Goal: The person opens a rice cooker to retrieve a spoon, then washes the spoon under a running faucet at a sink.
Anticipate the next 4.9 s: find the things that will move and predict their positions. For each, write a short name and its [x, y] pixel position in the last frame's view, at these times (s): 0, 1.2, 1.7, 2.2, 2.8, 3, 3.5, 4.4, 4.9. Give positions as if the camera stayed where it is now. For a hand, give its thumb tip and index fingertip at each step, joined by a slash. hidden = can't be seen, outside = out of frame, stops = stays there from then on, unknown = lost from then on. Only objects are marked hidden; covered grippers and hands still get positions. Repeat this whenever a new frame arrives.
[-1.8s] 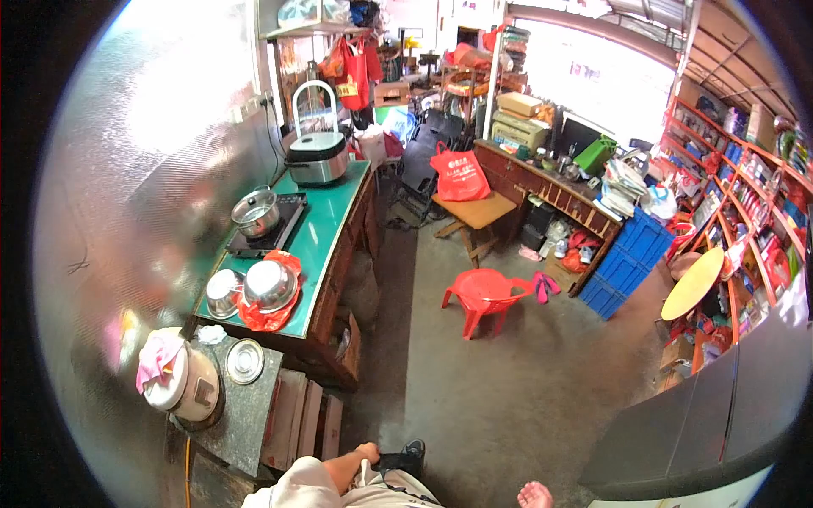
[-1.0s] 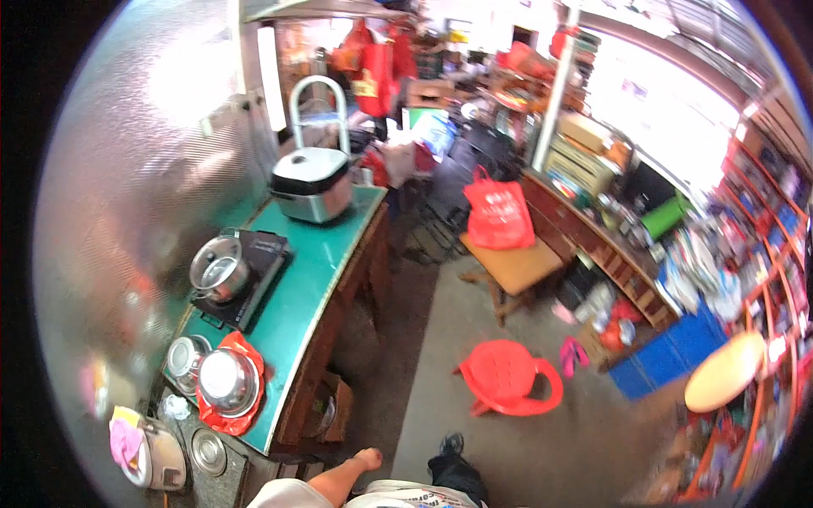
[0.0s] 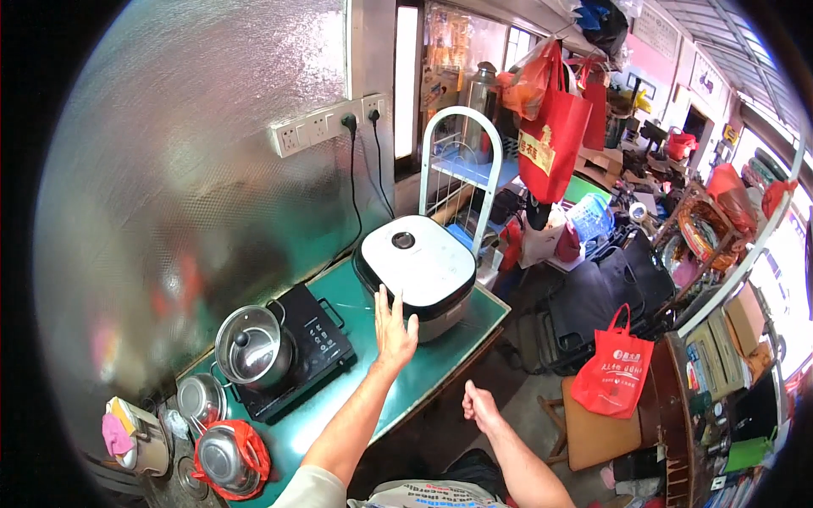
white-topped rice cooker lid: [417, 263] [386, 188] [374, 190] [374, 190] [374, 190] [374, 190] [374, 190] hidden hidden
white plastic rice spoon: hidden [426, 258] [426, 258] [413, 270] [412, 254] [415, 252] [413, 253] hidden hidden
left hand: [413, 318]/[400, 292] [345, 177]/[330, 171] [337, 238]/[331, 235] [393, 368]/[393, 365] [412, 379]/[411, 375] [416, 388]/[415, 384] [408, 443]/[407, 438] outside unknown
right hand: [470, 383]/[468, 401] [494, 335]/[493, 345] [481, 306]/[480, 311] [427, 294]/[421, 291] [434, 258]/[426, 259] [439, 251]/[431, 255] [443, 256]/[435, 252] unknown

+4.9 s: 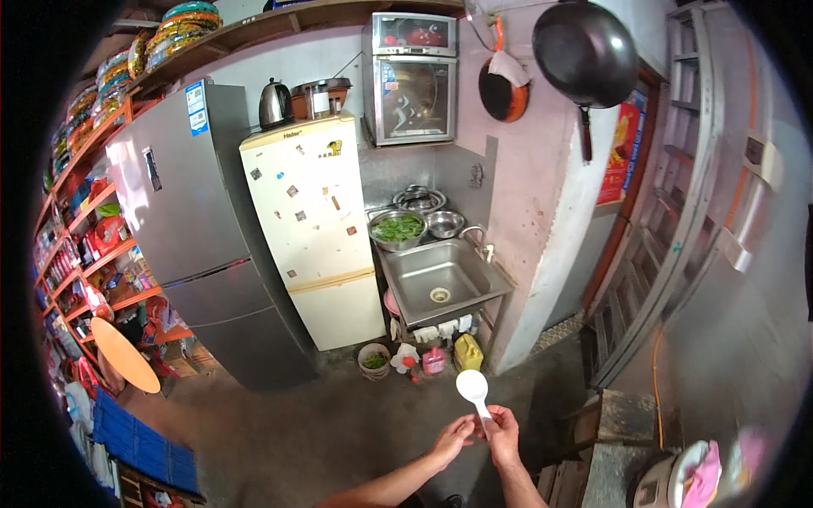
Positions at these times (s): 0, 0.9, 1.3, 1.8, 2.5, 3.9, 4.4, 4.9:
white plastic rice spoon: [476, 395] [443, 282] [442, 274] [447, 261] [444, 271] [436, 258] [437, 269] [440, 268]
left hand: [471, 423]/[478, 418] [448, 295]/[452, 297] [445, 283]/[448, 284] [453, 264]/[454, 266] [448, 279]/[451, 283] [440, 272]/[443, 276] [444, 285]/[437, 276] [445, 276]/[449, 279]
right hand: [487, 419]/[488, 410] [493, 285]/[487, 289] [491, 266]/[481, 268] [489, 268]/[484, 269] [458, 262]/[455, 265] [442, 278]/[446, 281] [434, 280]/[436, 284] [442, 272]/[443, 275]

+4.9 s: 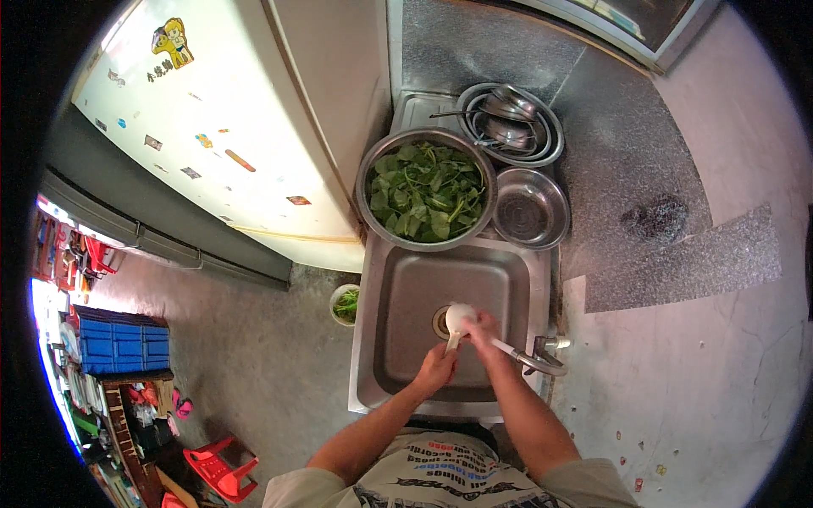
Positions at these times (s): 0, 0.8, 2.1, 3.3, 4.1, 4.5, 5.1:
white plastic rice spoon: [459, 324] [471, 336] [463, 330] [455, 337] [463, 340] [467, 329] [467, 338]
left hand: [455, 350]/[460, 350] [461, 365]/[459, 358] [456, 363]/[453, 360] [457, 360]/[463, 361] [454, 367]/[456, 364] [460, 353]/[469, 353] [459, 367]/[466, 367]
right hand: [463, 316]/[466, 311] [484, 306]/[479, 311] [454, 330]/[469, 308] [461, 334]/[459, 318] [475, 307]/[465, 319] [473, 328]/[483, 309] [484, 310]/[476, 313]

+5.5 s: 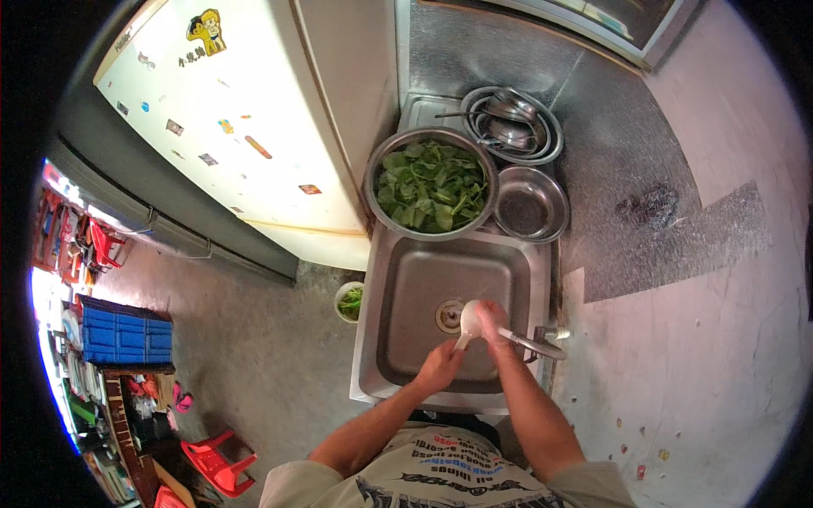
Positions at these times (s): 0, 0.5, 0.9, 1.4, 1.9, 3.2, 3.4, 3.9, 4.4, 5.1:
white plastic rice spoon: [469, 325] [456, 322] [465, 322] [479, 326] [475, 334] [465, 326] [462, 319] [476, 313] [483, 307] [471, 314]
left hand: [461, 350]/[464, 347] [456, 345]/[464, 344] [463, 350]/[470, 350] [472, 353]/[473, 351] [464, 361]/[461, 358] [455, 350]/[458, 346] [460, 343]/[463, 343] [471, 337]/[474, 332] [479, 338]/[484, 332] [467, 341]/[472, 336]
right hand: [479, 303]/[476, 303] [463, 326]/[463, 309] [482, 301]/[470, 304] [489, 297]/[485, 295] [475, 303]/[476, 312] [472, 303]/[467, 308] [471, 318]/[474, 307] [477, 319]/[483, 317] [481, 317]/[489, 312] [474, 321]/[480, 318]

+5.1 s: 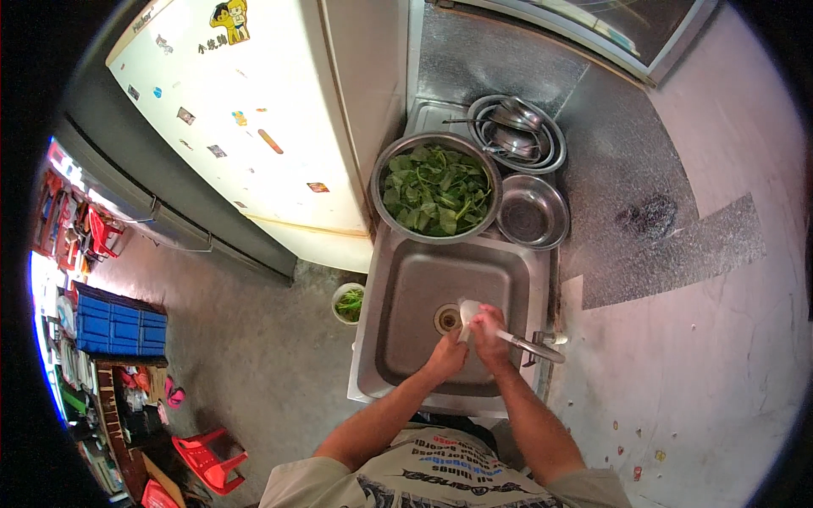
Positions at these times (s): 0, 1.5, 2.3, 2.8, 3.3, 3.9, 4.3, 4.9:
white plastic rice spoon: [469, 317] [473, 316] [455, 305] [462, 306] [462, 302] [466, 302] [457, 304] [448, 295]
left hand: [465, 344]/[469, 339] [466, 327]/[472, 333] [451, 321]/[458, 316] [457, 322]/[464, 314] [458, 319]/[467, 314] [459, 314]/[470, 317] [460, 315]/[465, 312] [458, 312]/[459, 312]
right hand: [472, 324]/[478, 321] [486, 325]/[493, 313] [475, 326]/[461, 330] [465, 333]/[462, 317] [467, 341]/[461, 332] [459, 344]/[462, 337] [468, 333]/[467, 325] [487, 324]/[482, 321]

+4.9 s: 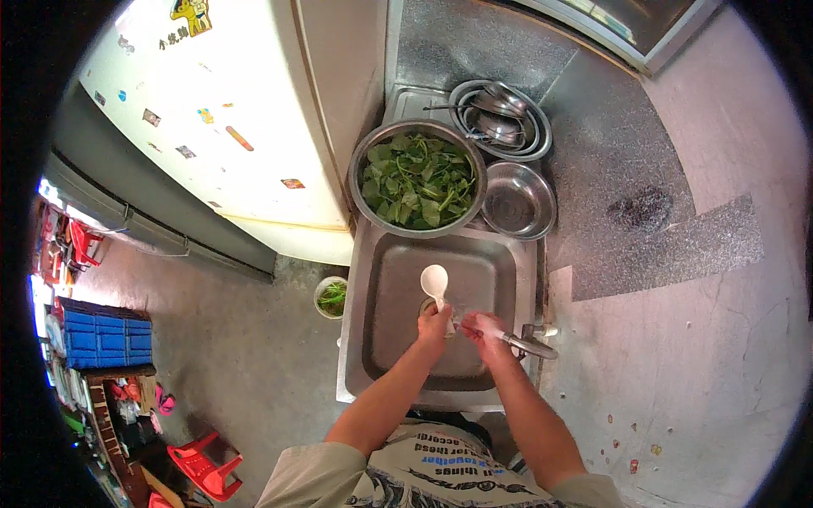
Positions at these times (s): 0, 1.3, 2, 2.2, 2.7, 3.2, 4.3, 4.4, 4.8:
white plastic rice spoon: [436, 288] [457, 314] [443, 317] [441, 314] [451, 317] [452, 324] [451, 315] [450, 316] [457, 324]
left hand: [447, 306]/[448, 305] [447, 329]/[455, 328] [439, 341]/[445, 348] [436, 340]/[442, 346] [447, 341]/[453, 347] [444, 344]/[449, 349] [445, 348]/[445, 344] [443, 347]/[443, 344] [451, 351]/[451, 342]
right hand: [477, 318]/[472, 315] [468, 310]/[477, 296] [453, 297]/[453, 303] [448, 311]/[445, 309] [458, 303]/[463, 295] [448, 314]/[451, 300] [440, 310]/[452, 295] [433, 321]/[452, 292] [462, 295]/[457, 301]

